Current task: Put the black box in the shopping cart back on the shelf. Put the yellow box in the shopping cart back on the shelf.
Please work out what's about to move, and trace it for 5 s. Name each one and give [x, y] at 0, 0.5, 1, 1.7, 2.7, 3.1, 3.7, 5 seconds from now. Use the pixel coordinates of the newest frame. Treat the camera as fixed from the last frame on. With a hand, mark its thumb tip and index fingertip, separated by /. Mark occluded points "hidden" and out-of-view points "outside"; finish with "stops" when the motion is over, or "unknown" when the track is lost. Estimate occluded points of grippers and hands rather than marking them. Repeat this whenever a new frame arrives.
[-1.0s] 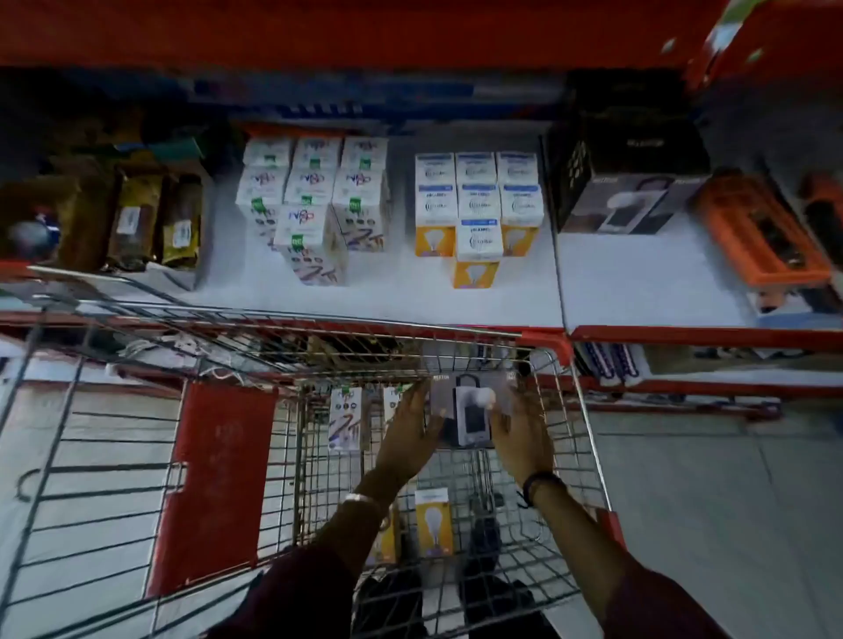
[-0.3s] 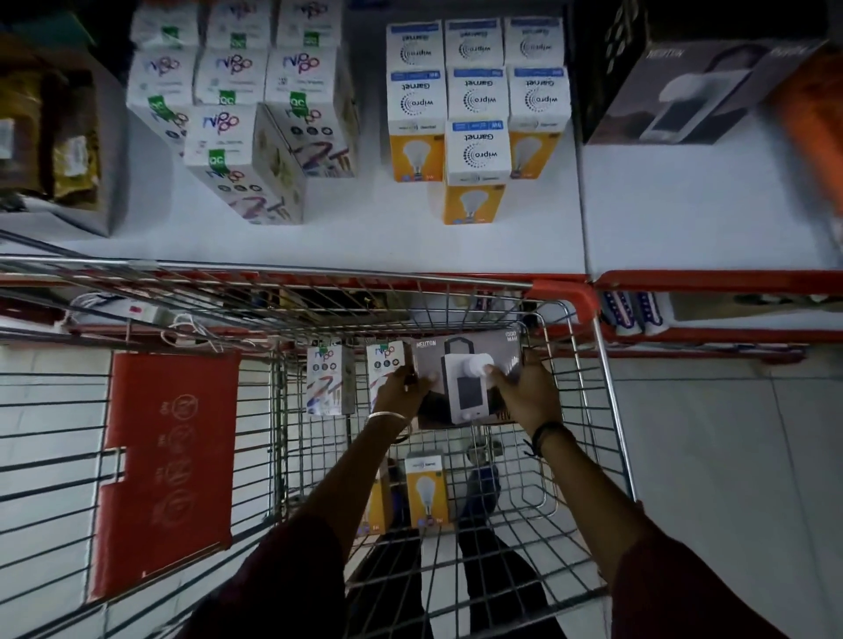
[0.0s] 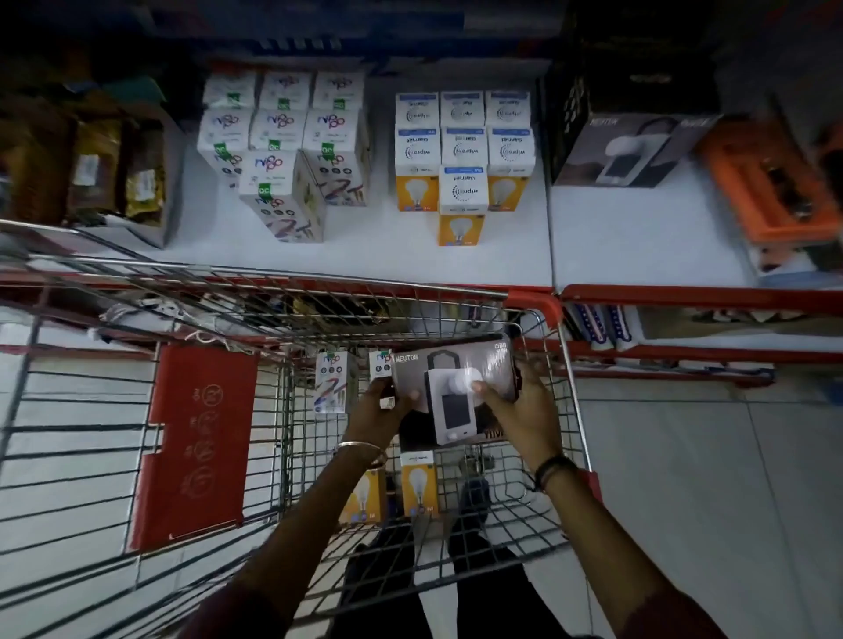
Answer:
black Neuton box: [454, 393] [555, 326] [646, 217] [649, 206] stops
yellow and white bulb box: [362, 494] [362, 494] [362, 494] [362, 494] [360, 487] [363, 437] [369, 235] [408, 202]
yellow and white bulb box: [419, 484] [419, 484] [419, 484] [419, 484] [415, 480] [430, 435] [520, 238] [507, 208]
left hand: [416, 392]/[405, 380] [493, 330]/[486, 315] [621, 225]/[599, 226] [525, 294]/[516, 269] [358, 484]/[359, 447] [364, 451]/[368, 400] [363, 259]/[361, 184] [317, 375]/[329, 354]
right hand: [475, 382]/[503, 359] [623, 369]/[671, 301] [735, 209]/[748, 205] [638, 278]/[655, 262] [412, 474]/[425, 428] [432, 447]/[434, 394] [512, 270]/[531, 187] [401, 350]/[399, 330]

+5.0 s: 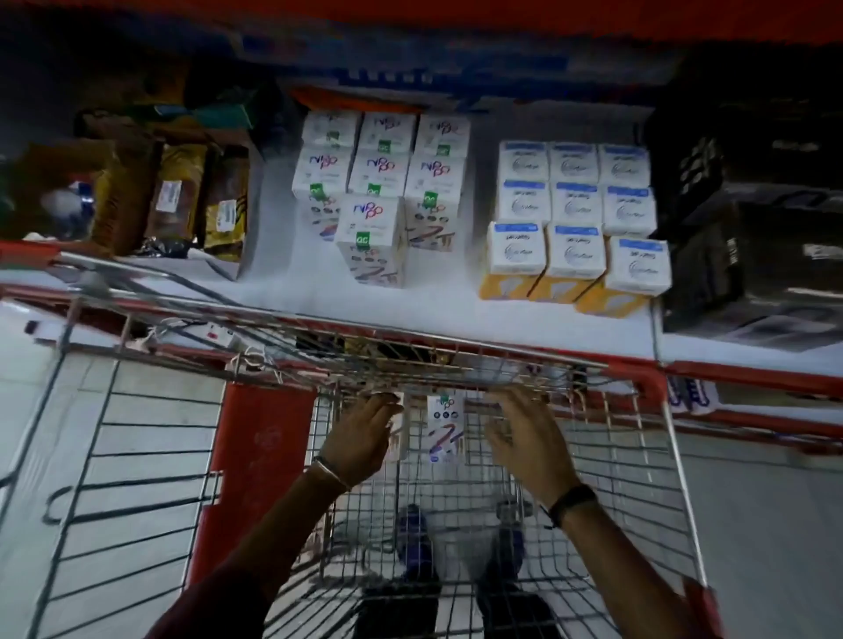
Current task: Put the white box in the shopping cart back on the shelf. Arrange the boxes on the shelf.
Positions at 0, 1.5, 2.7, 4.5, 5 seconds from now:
white Nippo box: [391, 428] [367, 414] [302, 246] [313, 231] [313, 231]
white Nippo box: [445, 427] [464, 427] [416, 248] [425, 241] [425, 241]
left hand: [387, 431]/[400, 407] [356, 453]/[366, 359] [305, 250]/[236, 202] [529, 264]/[491, 261] [514, 254]/[495, 254]
right hand: [486, 418]/[483, 393] [459, 452]/[463, 354] [416, 264]/[456, 237] [654, 271]/[613, 296] [636, 259]/[598, 281]

